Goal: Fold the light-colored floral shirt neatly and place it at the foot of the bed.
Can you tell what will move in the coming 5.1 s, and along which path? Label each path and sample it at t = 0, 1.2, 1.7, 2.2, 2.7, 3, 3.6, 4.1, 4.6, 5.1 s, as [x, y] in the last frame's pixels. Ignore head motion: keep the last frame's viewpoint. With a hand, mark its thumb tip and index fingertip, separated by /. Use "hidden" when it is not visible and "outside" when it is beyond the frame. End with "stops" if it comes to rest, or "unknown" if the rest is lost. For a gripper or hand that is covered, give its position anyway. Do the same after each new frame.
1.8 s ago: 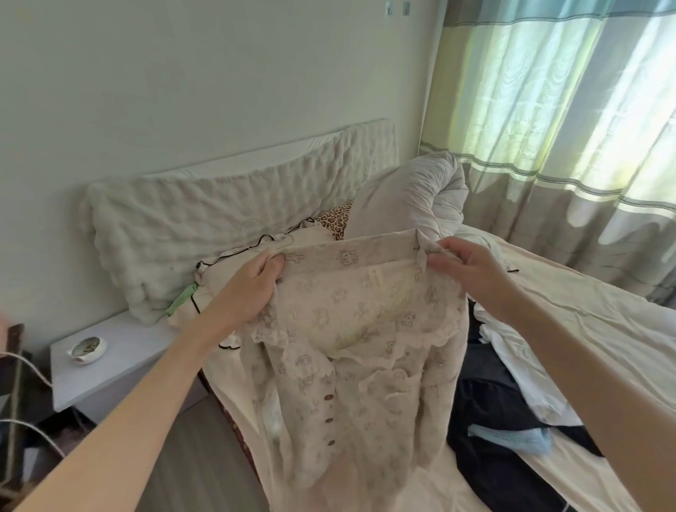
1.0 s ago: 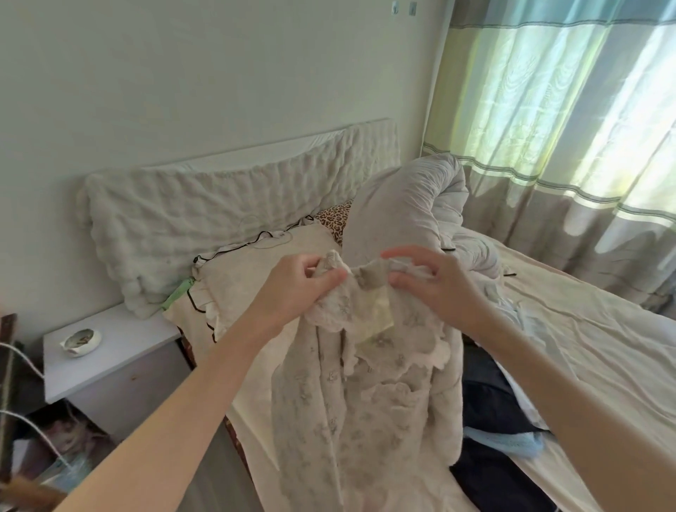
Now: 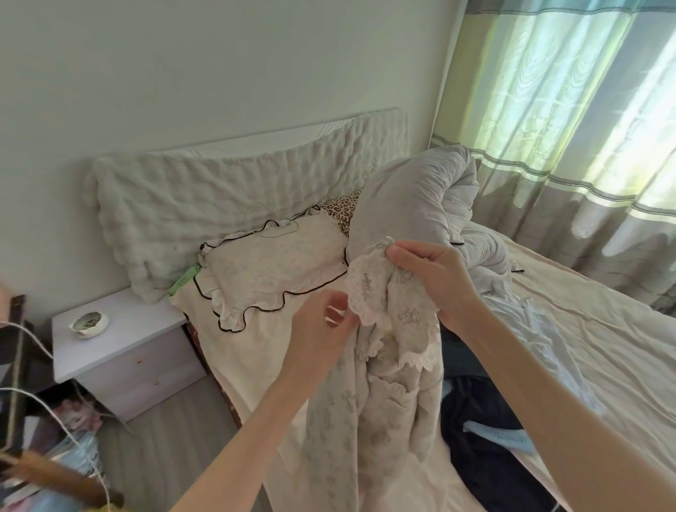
light floral button-up shirt: [378, 380] [341, 376] [321, 364] [326, 365] [345, 382] [354, 399] [346, 385] [344, 396] [348, 384] [349, 406]
left hand: [358, 307]/[357, 303] [292, 259]/[306, 239] [258, 231]/[258, 229] [251, 218]/[245, 229] [281, 180]/[281, 185] [305, 264]/[301, 268] [319, 292]/[311, 295] [322, 314]/[314, 309] [296, 366]/[288, 355] [264, 437]/[262, 442]
right hand: [388, 250]/[383, 244] [410, 242]/[405, 239] [409, 271]/[390, 262] [431, 248]/[426, 255] [485, 197]/[500, 235] [419, 269]/[432, 289] [374, 297]/[382, 308] [372, 315]/[377, 311] [328, 403]/[335, 389] [326, 452]/[333, 429]

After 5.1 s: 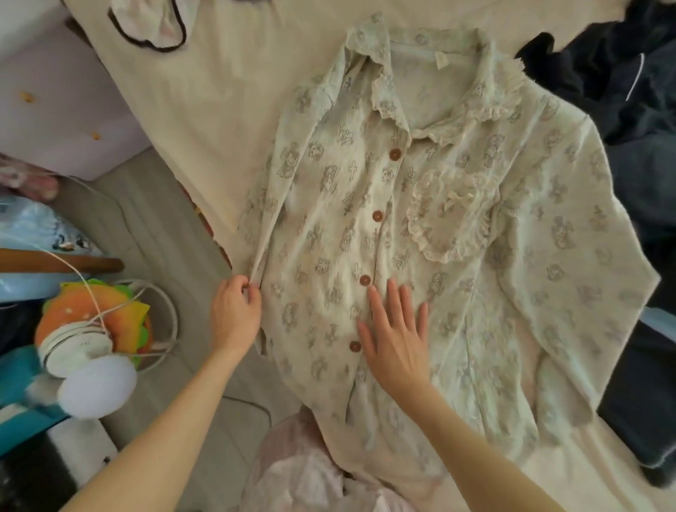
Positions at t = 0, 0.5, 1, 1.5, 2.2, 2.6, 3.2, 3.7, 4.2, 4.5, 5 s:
light floral button-up shirt: [412, 248] [398, 268] [343, 277] [311, 251] [234, 225] [382, 249] [408, 250] [408, 255] [404, 259] [417, 267] [437, 265]
left hand: [251, 280]/[249, 283] [110, 194]/[122, 199] [74, 211]/[72, 182] outside outside [437, 259]/[438, 225] [378, 336]/[374, 315] [378, 389]/[376, 368] [397, 427]/[399, 409] [411, 427]/[413, 406] [335, 394]/[332, 368]
right hand: [360, 320]/[375, 283] [300, 326]/[305, 304] [134, 86]/[147, 127] [95, 107]/[144, 90] [187, 157]/[184, 163] [485, 296]/[426, 282] [446, 307]/[450, 312] [521, 337]/[517, 331] [492, 436]/[489, 435] [573, 455]/[571, 466] [621, 450]/[613, 451]

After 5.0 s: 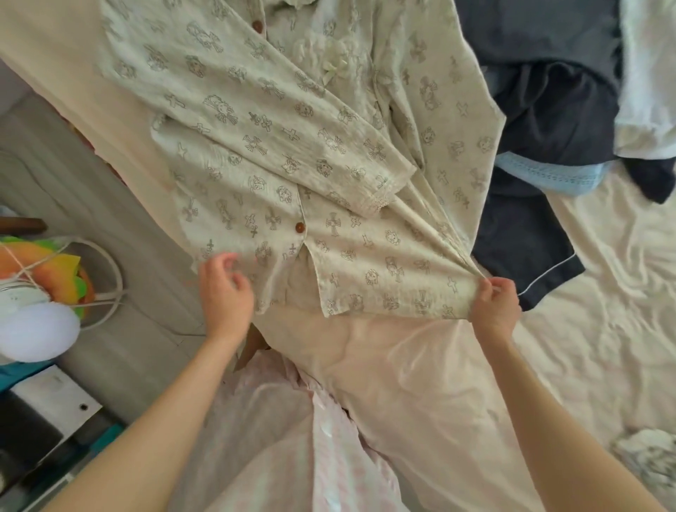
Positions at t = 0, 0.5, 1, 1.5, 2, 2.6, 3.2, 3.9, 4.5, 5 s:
light floral button-up shirt: [312, 137] [304, 138] [304, 140] [287, 142] [298, 167] [312, 178] [302, 181] [303, 181] [308, 168] [304, 155]
left hand: [234, 272]/[230, 252] [165, 235]/[175, 226] [182, 237]/[181, 240] [177, 309]/[172, 304] [184, 351]/[181, 346] [312, 315]/[293, 301] [262, 334]/[265, 325] [287, 339]/[290, 329] [313, 289]/[324, 251] [344, 233]/[351, 229]
right hand: [490, 280]/[486, 284] [452, 285]/[445, 292] [449, 284]/[445, 289] [462, 291]/[461, 299] [469, 316]/[460, 323] [314, 329]/[334, 308] [341, 323]/[334, 302] [336, 353]/[322, 332] [465, 236]/[471, 239] [518, 191]/[513, 184]

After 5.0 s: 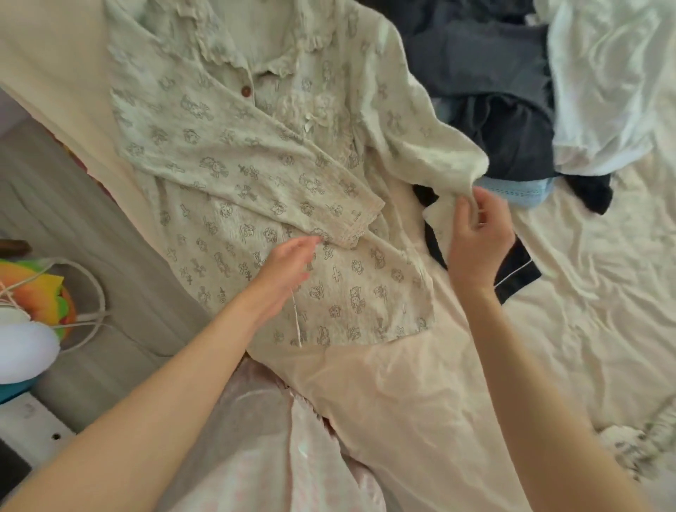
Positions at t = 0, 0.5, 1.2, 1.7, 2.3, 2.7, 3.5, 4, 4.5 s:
light floral button-up shirt: [280, 169] [272, 176] [270, 168] [268, 164] [296, 152] [292, 154] [282, 161] [285, 159] [285, 152]
left hand: [318, 238]/[325, 236] [363, 240]/[331, 196] [213, 185]/[194, 168] [339, 149]/[365, 136] [397, 93]/[395, 92] [384, 115]/[400, 91] [362, 15]/[339, 19] [365, 10]/[362, 21] [301, 104]/[272, 85]
right hand: [464, 197]/[460, 192] [405, 235]/[401, 228] [415, 194]/[410, 195] [390, 230]/[391, 231] [418, 223]/[419, 228] [421, 229]/[424, 231] [381, 113]/[375, 113] [392, 121]/[379, 118] [345, 167]/[343, 166]

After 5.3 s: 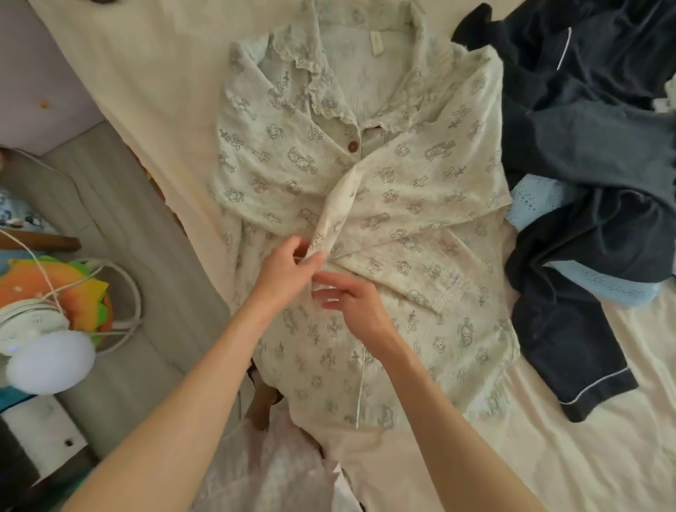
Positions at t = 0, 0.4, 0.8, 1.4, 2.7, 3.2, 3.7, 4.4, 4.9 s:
light floral button-up shirt: [364, 222] [365, 226] [352, 231] [349, 233] [335, 226] [326, 216] [329, 215] [355, 240] [361, 265]
left hand: [327, 246]/[320, 243] [256, 254]/[265, 237] [252, 287]/[258, 272] [237, 287]/[248, 290] [215, 168]/[222, 183] [204, 178]/[215, 190] [227, 259]/[228, 260] [249, 401]/[250, 392] [224, 430]/[226, 420]
right hand: [342, 299]/[309, 274] [323, 245]/[310, 255] [303, 294]/[303, 288] [283, 308]/[280, 310] [255, 111]/[284, 95] [257, 50]/[263, 25] [246, 226]/[250, 195] [478, 405]/[496, 394] [507, 418]/[506, 406]

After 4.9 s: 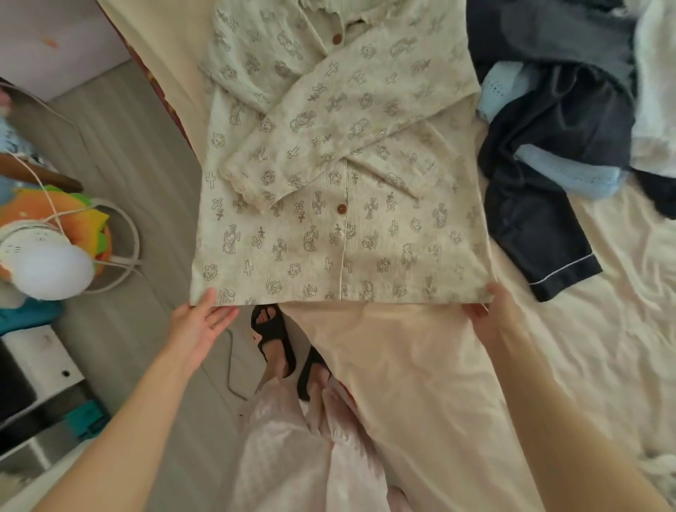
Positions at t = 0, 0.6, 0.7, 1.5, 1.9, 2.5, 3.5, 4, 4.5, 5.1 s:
light floral button-up shirt: [343, 132] [362, 196] [364, 214] [376, 74] [362, 63] [369, 78] [424, 18] [437, 71] [441, 84] [436, 92]
left hand: [215, 290]/[218, 283] [185, 368]/[189, 360] [178, 384]/[183, 375] outside outside [244, 137]/[243, 148] [436, 49]/[433, 49] [392, 172]/[388, 114] [361, 177]/[404, 140] [364, 181]/[401, 145]
right hand: [479, 288]/[479, 281] [544, 399]/[541, 384] [550, 423]/[546, 403] outside/[571, 18] outside [328, 145]/[338, 116] [488, 84]/[451, 94] [479, 114]/[481, 112] [491, 163]/[498, 155] [468, 164]/[464, 174]

